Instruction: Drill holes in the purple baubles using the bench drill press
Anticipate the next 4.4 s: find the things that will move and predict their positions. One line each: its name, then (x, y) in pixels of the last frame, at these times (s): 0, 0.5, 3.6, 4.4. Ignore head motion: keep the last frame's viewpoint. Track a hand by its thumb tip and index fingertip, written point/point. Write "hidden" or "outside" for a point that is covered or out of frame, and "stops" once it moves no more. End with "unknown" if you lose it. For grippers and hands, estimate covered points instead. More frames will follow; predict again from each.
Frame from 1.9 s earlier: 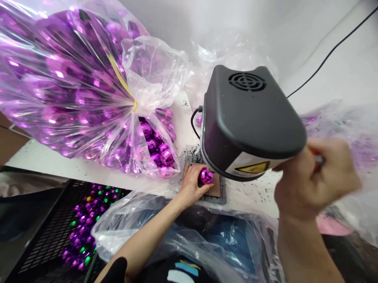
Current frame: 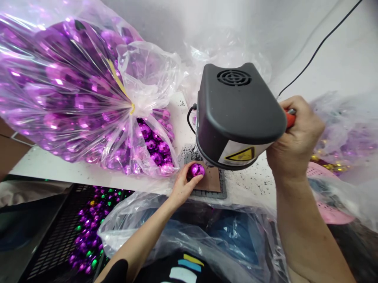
purple faceted bauble: (197, 171) (204, 171) (186, 225) hidden
left hand: (201, 173)/(198, 164) (209, 176)/(205, 164) (178, 186)/(181, 177) (164, 163)/(153, 147)

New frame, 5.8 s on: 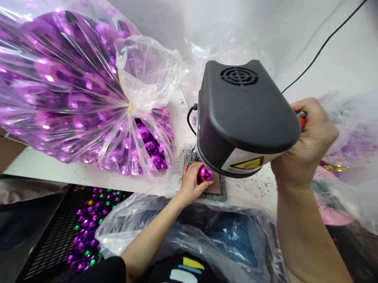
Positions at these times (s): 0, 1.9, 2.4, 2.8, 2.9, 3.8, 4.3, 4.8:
purple faceted bauble: (206, 174) (205, 174) (204, 176) (187, 225) (187, 225) hidden hidden hidden
purple faceted bauble: hidden hidden hidden hidden hidden (188, 180) (201, 173) (206, 172)
drill press lever with red handle: (302, 120) (259, 198) (302, 122) (304, 117) (302, 116) (302, 122) (304, 120) (304, 120)
left hand: (211, 180)/(207, 166) (211, 181)/(207, 166) (209, 183)/(203, 168) (176, 191)/(179, 180) (159, 168)/(163, 158) (187, 178)/(188, 170) (205, 178)/(202, 166) (213, 179)/(209, 169)
right hand: (276, 109)/(273, 121) (238, 183)/(239, 180) (280, 116)/(276, 124) (279, 109)/(279, 122) (277, 109)/(279, 122) (274, 109)/(276, 122) (277, 108)/(276, 122) (277, 107)/(274, 122)

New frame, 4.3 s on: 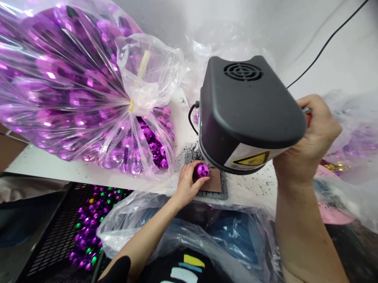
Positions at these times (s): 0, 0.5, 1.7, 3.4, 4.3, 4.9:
drill press lever with red handle: (308, 117) (308, 117) (268, 195) hidden (306, 118) (307, 118)
left hand: (206, 176)/(202, 164) (213, 177)/(210, 167) (212, 179)/(209, 165) (165, 155)/(170, 146) (203, 174)/(201, 164) (199, 169)/(197, 163)
right hand: (281, 105)/(279, 119) (280, 103)/(278, 119) (249, 186)/(256, 181) unknown

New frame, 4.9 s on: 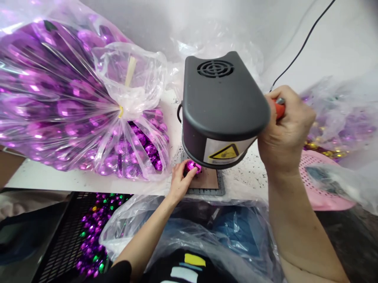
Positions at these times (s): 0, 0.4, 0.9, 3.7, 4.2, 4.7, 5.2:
purple faceted bauble: (193, 167) (202, 171) (202, 171) hidden hidden hidden hidden
large clear bag of purple baubles: (77, 96) (77, 96) (77, 96) (77, 96) (67, 94) (63, 90) (62, 92)
left hand: (195, 168)/(193, 162) (207, 175)/(202, 166) (208, 177)/(205, 166) (197, 219)/(193, 190) (105, 158)/(89, 156) (140, 160)/(121, 153) (158, 163)/(152, 148)
right hand: (264, 93)/(256, 113) (256, 94)/(256, 113) (253, 99)/(255, 112) (192, 234)/(186, 220) (152, 177)/(158, 159) (142, 186)/(139, 167) (157, 187)/(154, 172)

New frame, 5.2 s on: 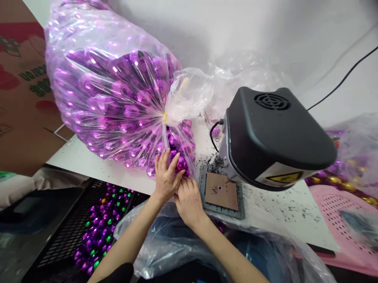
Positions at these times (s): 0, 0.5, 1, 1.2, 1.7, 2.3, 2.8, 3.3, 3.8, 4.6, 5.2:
purple faceted bauble: hidden (175, 174) (175, 174) (177, 173) (200, 196) (210, 186) (216, 179) (225, 186) stops
large clear bag of purple baubles: (119, 94) (121, 92) (118, 93) (116, 92) (129, 102) stops
drill press lever with red handle: (336, 144) (336, 144) (336, 144) (336, 144) (336, 144) (336, 144) (336, 144) (336, 144) (337, 141) (328, 211) (310, 220)
left hand: (182, 168)/(180, 154) (179, 175)/(177, 164) (178, 177)/(173, 166) (179, 178)/(175, 165) (195, 190)/(200, 185) (205, 181)/(207, 181) (220, 184)/(215, 172) (227, 194)/(224, 180) (229, 191)/(226, 180) (230, 192)/(228, 179) (232, 193)/(230, 184)
right hand: (175, 192)/(174, 176) (183, 178)/(177, 172) (186, 158)/(187, 143) (183, 157)/(185, 145) (207, 205)/(200, 185) (237, 214)/(231, 203) (237, 217)/(229, 208) (242, 220)/(234, 212) (330, 149)/(321, 127) (294, 191)/(299, 205) unknown

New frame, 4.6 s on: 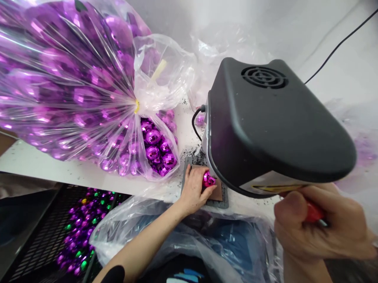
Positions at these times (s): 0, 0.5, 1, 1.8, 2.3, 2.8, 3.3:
purple faceted bauble: (209, 179) (207, 181) (208, 180) (200, 229) hidden hidden hidden
purple faceted bauble: hidden hidden hidden hidden (169, 162) (181, 168) (197, 175)
drill press lever with red handle: (313, 212) (292, 216) (279, 219) hidden hidden (334, 131) (334, 132)
left hand: (214, 186)/(212, 172) (216, 187)/(214, 178) (216, 186)/(213, 175) (204, 239)/(202, 215) (183, 186)/(181, 194) (186, 174)/(181, 157) (201, 176)/(197, 167)

